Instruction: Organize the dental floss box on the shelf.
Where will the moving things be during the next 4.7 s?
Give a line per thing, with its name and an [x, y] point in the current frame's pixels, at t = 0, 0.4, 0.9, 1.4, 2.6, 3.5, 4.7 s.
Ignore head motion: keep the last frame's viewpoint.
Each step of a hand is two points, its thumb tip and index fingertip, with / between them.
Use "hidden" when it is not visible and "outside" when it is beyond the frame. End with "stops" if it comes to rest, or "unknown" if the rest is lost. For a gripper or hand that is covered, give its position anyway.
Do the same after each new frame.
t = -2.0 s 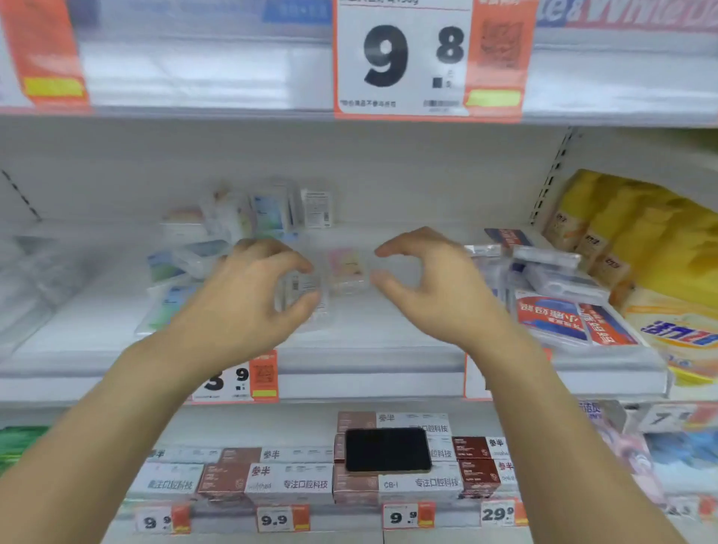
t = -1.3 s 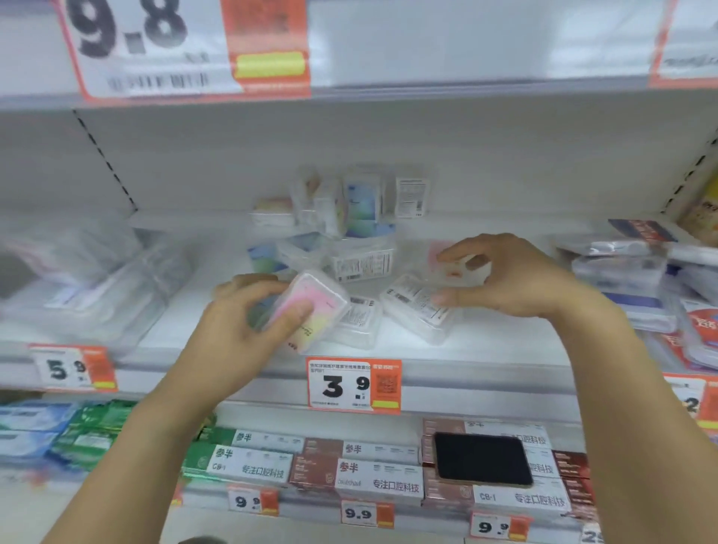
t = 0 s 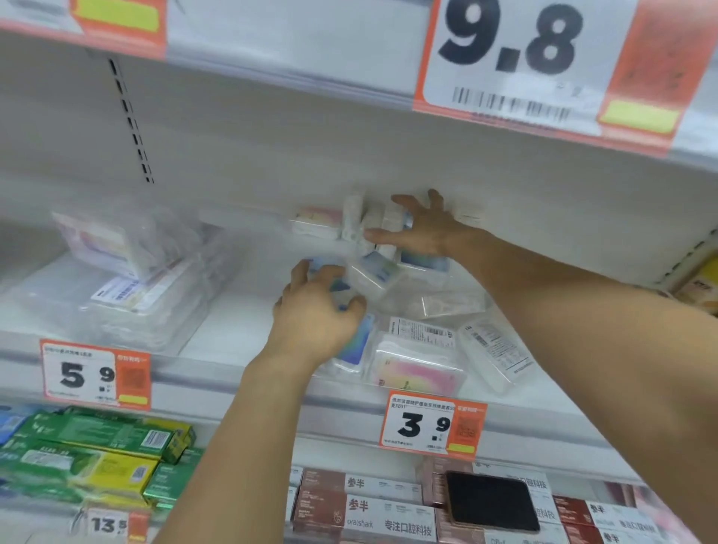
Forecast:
blue-label floss box: [426, 232] [434, 235] [449, 273] [449, 273] [449, 273] [449, 273] hidden
clear floss box with barcode: [454, 223] [450, 215] [478, 225] [474, 214] [472, 234] [476, 259] hidden
pack of purple-label floss boxes: [123, 236] [123, 236] [123, 236] [123, 236] [123, 236] [123, 236] [139, 219]
left hand: [358, 297]/[350, 271] [351, 296]/[348, 278] [367, 298]/[359, 259] [369, 309]/[364, 278] [367, 303]/[360, 281] [367, 344]/[350, 310] [102, 319]/[80, 275]
right hand: [367, 237]/[391, 196] [436, 251]/[427, 203] [442, 235]/[445, 204] [378, 241]/[362, 193] [463, 211]/[477, 202] [518, 325]/[518, 312] [127, 297]/[134, 162]

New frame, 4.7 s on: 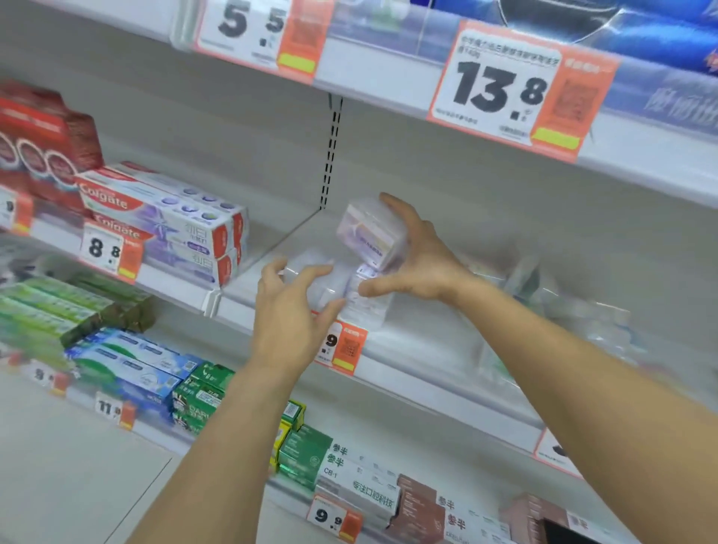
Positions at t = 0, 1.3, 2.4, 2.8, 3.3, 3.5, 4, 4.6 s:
pack of purple-label floss boxes: [371, 233] [400, 294] [381, 304] stops
small stack of purple-label floss boxes: [368, 289] [368, 289] [368, 289] [368, 289] [368, 289] [409, 246] [368, 209] [360, 246]
small stack of purple-label floss boxes: hidden [410, 227] [410, 227] [410, 227] [410, 227] [410, 227] [410, 227] [408, 251]
left hand: [342, 300]/[331, 266] [342, 258]/[355, 217] [331, 271]/[325, 252] [337, 276]/[329, 254] [339, 270]/[326, 240] [344, 233]/[330, 214] [374, 210]/[362, 179] [352, 230]/[367, 218]
right hand: [363, 288]/[383, 194] [391, 278]/[427, 252] [389, 305]/[392, 286] [392, 311]/[393, 289] [395, 255]/[413, 224] [390, 262]/[418, 226] [413, 206]/[420, 184] [417, 244]/[419, 231]

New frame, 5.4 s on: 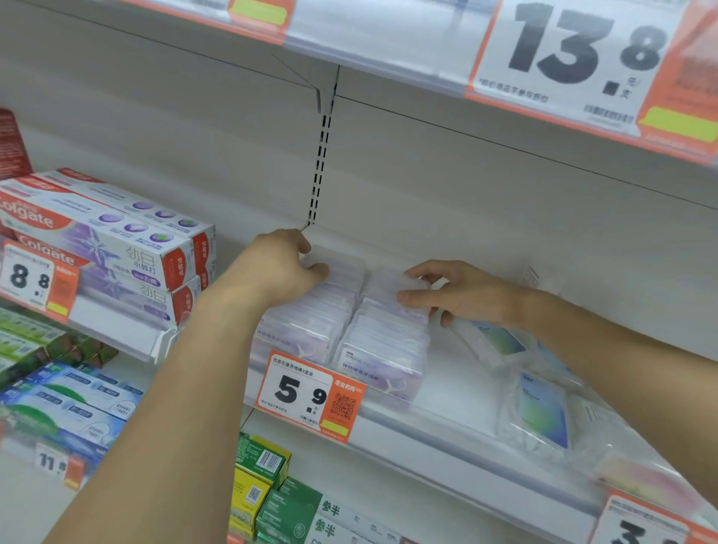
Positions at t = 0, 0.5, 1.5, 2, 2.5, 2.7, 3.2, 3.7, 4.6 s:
pink-label floss box: [643, 473] [643, 473] [643, 473] [643, 473] [663, 475] [645, 442] outside outside outside
blue-label floss box: [538, 414] [538, 414] [538, 414] [538, 414] [538, 414] [538, 414] [566, 389] [553, 395] [581, 412]
pink-label floss box: [620, 421] [620, 421] [620, 421] [620, 421] [620, 421] [620, 421] [620, 421] [620, 421] [668, 416]
left hand: [327, 262]/[308, 243] [324, 269]/[313, 255] [330, 253]/[305, 230] [662, 387]/[615, 342] [628, 463]/[615, 407] [614, 446]/[592, 396] [598, 418]/[592, 382] [577, 444]/[582, 349] [567, 423]/[614, 368]
right hand: [396, 297]/[399, 284] [396, 317]/[396, 270] [403, 310]/[409, 257] [689, 434]/[663, 403] [683, 515]/[658, 412] [646, 465]/[627, 402] outside [637, 445]/[631, 390] [630, 427]/[634, 347]

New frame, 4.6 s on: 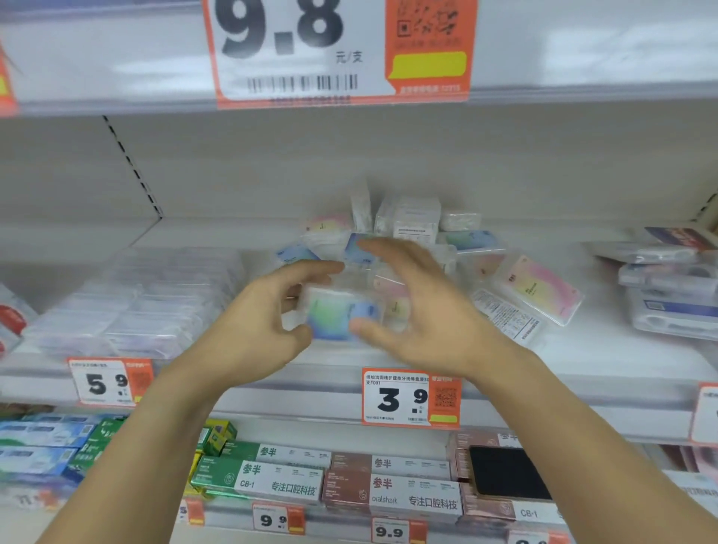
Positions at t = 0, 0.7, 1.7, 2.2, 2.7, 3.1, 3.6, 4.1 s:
blue-label floss box: [340, 314] [421, 264] [392, 335] [432, 295] [412, 345] [396, 335] [389, 335] [399, 341]
blue-label floss box: [296, 256] [309, 264] [327, 338] [332, 335] [332, 335] [331, 336] [329, 339] [346, 342]
pink-label floss box: [390, 294] hidden hidden hidden hidden hidden [443, 280] [443, 280]
left hand: [313, 330]/[345, 269] [329, 279]/[301, 231] [337, 309]/[348, 293] [337, 305]/[338, 276] [353, 328]/[353, 287] [353, 328]/[352, 290] [357, 340]/[349, 290] [415, 295]/[410, 258]
right hand: [358, 315]/[361, 244] [415, 273]/[439, 248] [397, 331]/[395, 312] [424, 288]/[427, 261] [411, 392]/[391, 302] [382, 365]/[386, 277] [385, 361]/[390, 311] [561, 253]/[579, 231]

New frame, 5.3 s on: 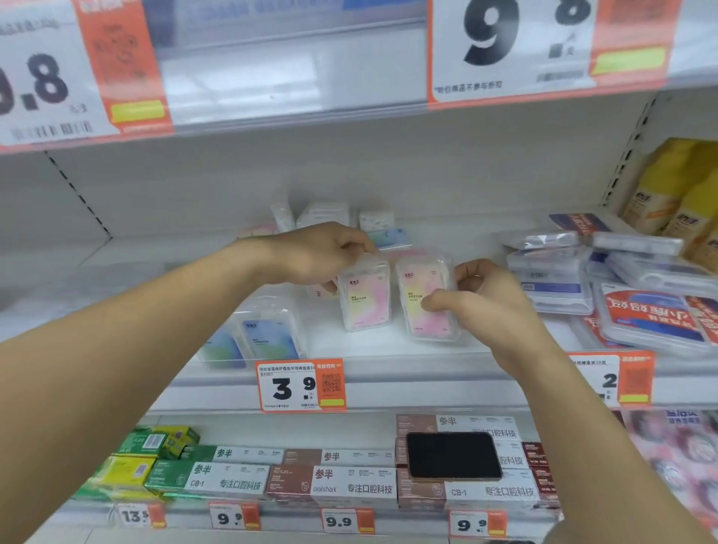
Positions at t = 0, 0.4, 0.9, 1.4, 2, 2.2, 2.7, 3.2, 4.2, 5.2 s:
pink-label floss box: [426, 297] [412, 314] [391, 327] stops
pink-label floss box: [365, 294] [354, 307] [331, 327] stops
pink-label floss box: [335, 276] [335, 276] [335, 276] [335, 276] [335, 276] [347, 274] [322, 256] [316, 253] [328, 290] [328, 285]
pink-label floss box: [405, 262] [405, 262] [405, 262] [405, 262] [405, 262] [408, 266] [418, 252] [412, 254] [386, 285] [376, 285]
left hand: [363, 247]/[379, 264] [369, 295]/[361, 277] [342, 325]/[342, 316] [271, 336]/[274, 322] [325, 247]/[327, 245] [340, 289]/[345, 251] [313, 255]/[320, 233] [339, 229]/[319, 243] [350, 270]/[339, 297] [276, 260]/[278, 227]
right hand: [422, 300]/[444, 280] [407, 316]/[407, 288] [381, 333]/[382, 311] [370, 345]/[367, 308] [415, 248]/[421, 232] [406, 278]/[419, 240] [401, 283]/[434, 246] [417, 237]/[423, 236] [382, 270]/[384, 290] [347, 272]/[339, 247]

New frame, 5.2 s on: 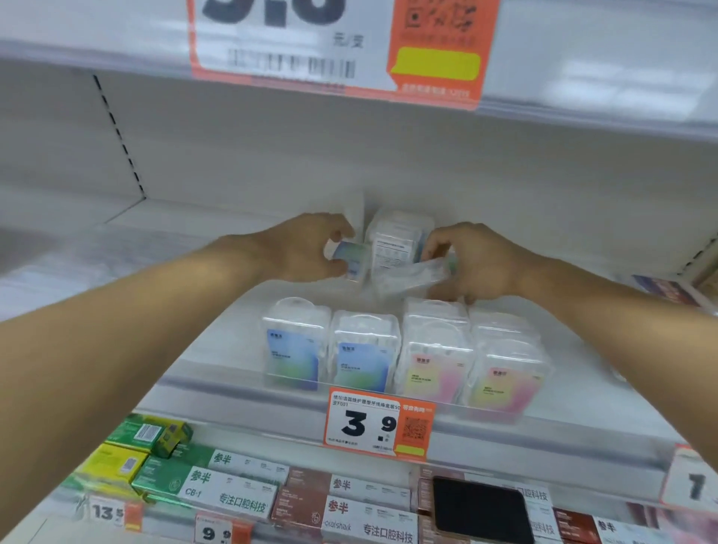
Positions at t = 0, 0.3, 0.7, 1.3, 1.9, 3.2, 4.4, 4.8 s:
blue-label floss box: [351, 259] [348, 260] [338, 259] [309, 239] [315, 299] [308, 297] stops
blue-label floss box: [413, 275] [429, 273] [433, 272] [388, 270] [376, 303] [371, 307] stops
pink-label floss box: [317, 233] [317, 233] [317, 233] [317, 233] [317, 233] hidden [313, 226] [322, 218]
blue-label floss box: [394, 247] [394, 247] [394, 247] [394, 247] [394, 247] [375, 226] [400, 251] [378, 284]
left hand: [352, 266]/[356, 230] [359, 283]/[350, 257] [328, 296]/[340, 230] [289, 230]/[295, 180] [319, 274]/[336, 276] [336, 235]/[338, 208] [305, 219]/[293, 209] [320, 213]/[305, 194]
right hand: [430, 297]/[425, 267] [452, 294]/[433, 259] [441, 285]/[433, 253] [404, 268]/[393, 246] [364, 292]/[362, 296] [358, 243]/[377, 190] [397, 246]/[389, 219] [368, 269]/[365, 275]

